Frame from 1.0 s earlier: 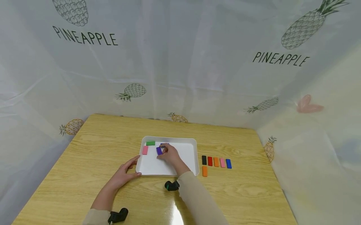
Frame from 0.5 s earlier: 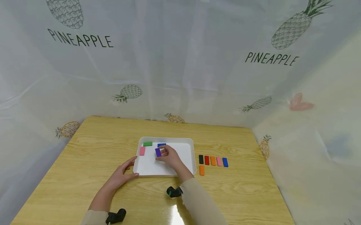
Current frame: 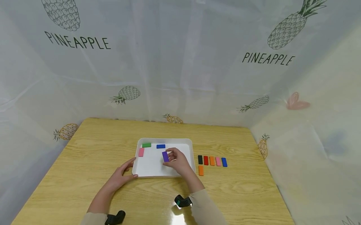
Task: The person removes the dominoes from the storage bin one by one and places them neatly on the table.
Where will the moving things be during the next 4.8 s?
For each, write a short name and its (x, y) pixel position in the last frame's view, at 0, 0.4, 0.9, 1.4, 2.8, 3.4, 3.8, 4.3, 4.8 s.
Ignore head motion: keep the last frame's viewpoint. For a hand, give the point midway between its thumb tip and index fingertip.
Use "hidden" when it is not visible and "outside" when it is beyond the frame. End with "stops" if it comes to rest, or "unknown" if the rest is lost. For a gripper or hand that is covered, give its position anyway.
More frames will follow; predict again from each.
purple domino: (165, 156) (178, 160) (195, 163) (204, 169) (207, 171) stops
right hand: (164, 159) (177, 163) (195, 166) (204, 171) (207, 174) (207, 174) (207, 173) (193, 165) (176, 158)

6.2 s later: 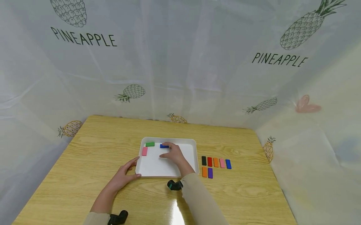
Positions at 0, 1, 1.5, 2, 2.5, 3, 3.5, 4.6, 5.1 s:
blue domino: (164, 146) (168, 155) (168, 155) (168, 155) (172, 155) (181, 160) (195, 163) (218, 173) (218, 174)
right hand: (160, 152) (163, 156) (166, 157) (166, 158) (170, 159) (180, 163) (194, 166) (218, 175) (218, 177)

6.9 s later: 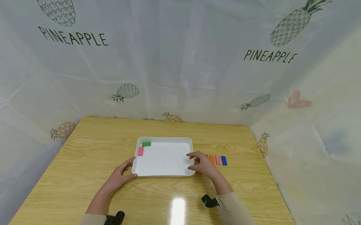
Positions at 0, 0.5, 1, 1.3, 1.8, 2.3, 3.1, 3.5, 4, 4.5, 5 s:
green domino: (147, 144) (147, 144) (147, 144) (147, 144) (147, 144) (147, 144) (150, 150) (152, 153) (161, 157) (167, 160) (173, 161)
pink domino: (141, 151) (141, 151) (141, 151) (141, 151) (141, 151) (141, 151) (142, 154) (147, 156) (154, 160) (160, 164) (163, 164)
right hand: (188, 164) (172, 162) (157, 160) (150, 159) (144, 154) (139, 153) (142, 156) (148, 158) (156, 162) (163, 167) (171, 166)

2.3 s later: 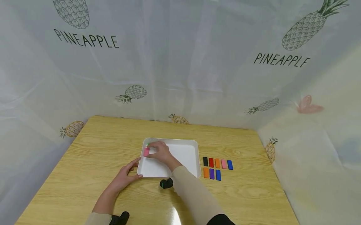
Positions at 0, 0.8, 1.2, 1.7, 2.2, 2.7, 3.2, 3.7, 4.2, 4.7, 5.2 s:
green domino: (149, 145) (155, 151) (158, 154) (167, 158) (173, 162) (179, 163) (183, 168) (191, 165) (204, 165) (215, 170) (224, 174)
pink domino: (147, 152) (148, 155) (153, 157) (160, 161) (166, 166) stops
right hand: (146, 154) (148, 157) (154, 160) (162, 164) (168, 168) (176, 168) (182, 171) (191, 168) (204, 167) (216, 172) (224, 176)

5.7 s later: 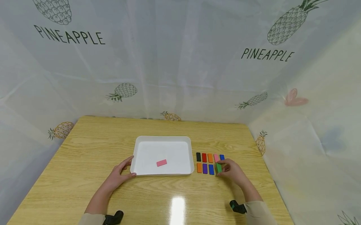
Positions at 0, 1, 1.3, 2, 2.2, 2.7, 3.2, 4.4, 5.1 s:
pink domino: (162, 162) (162, 162) (162, 162) (162, 162) (162, 162) (162, 162) (162, 162) (162, 162) (166, 156)
right hand: (219, 171) (218, 173) (217, 171) (195, 165) (188, 166) (173, 164) (166, 164) (165, 164) (169, 161)

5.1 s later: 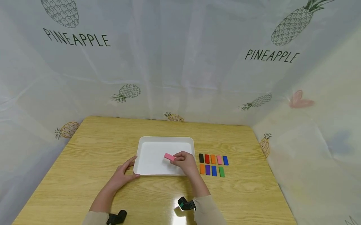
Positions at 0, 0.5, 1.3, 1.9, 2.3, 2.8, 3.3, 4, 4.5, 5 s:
pink domino: (169, 157) (180, 159) (202, 161) (216, 164) (222, 168) (230, 171) stops
right hand: (172, 162) (183, 162) (207, 161) (220, 163) (223, 167) (229, 172) stops

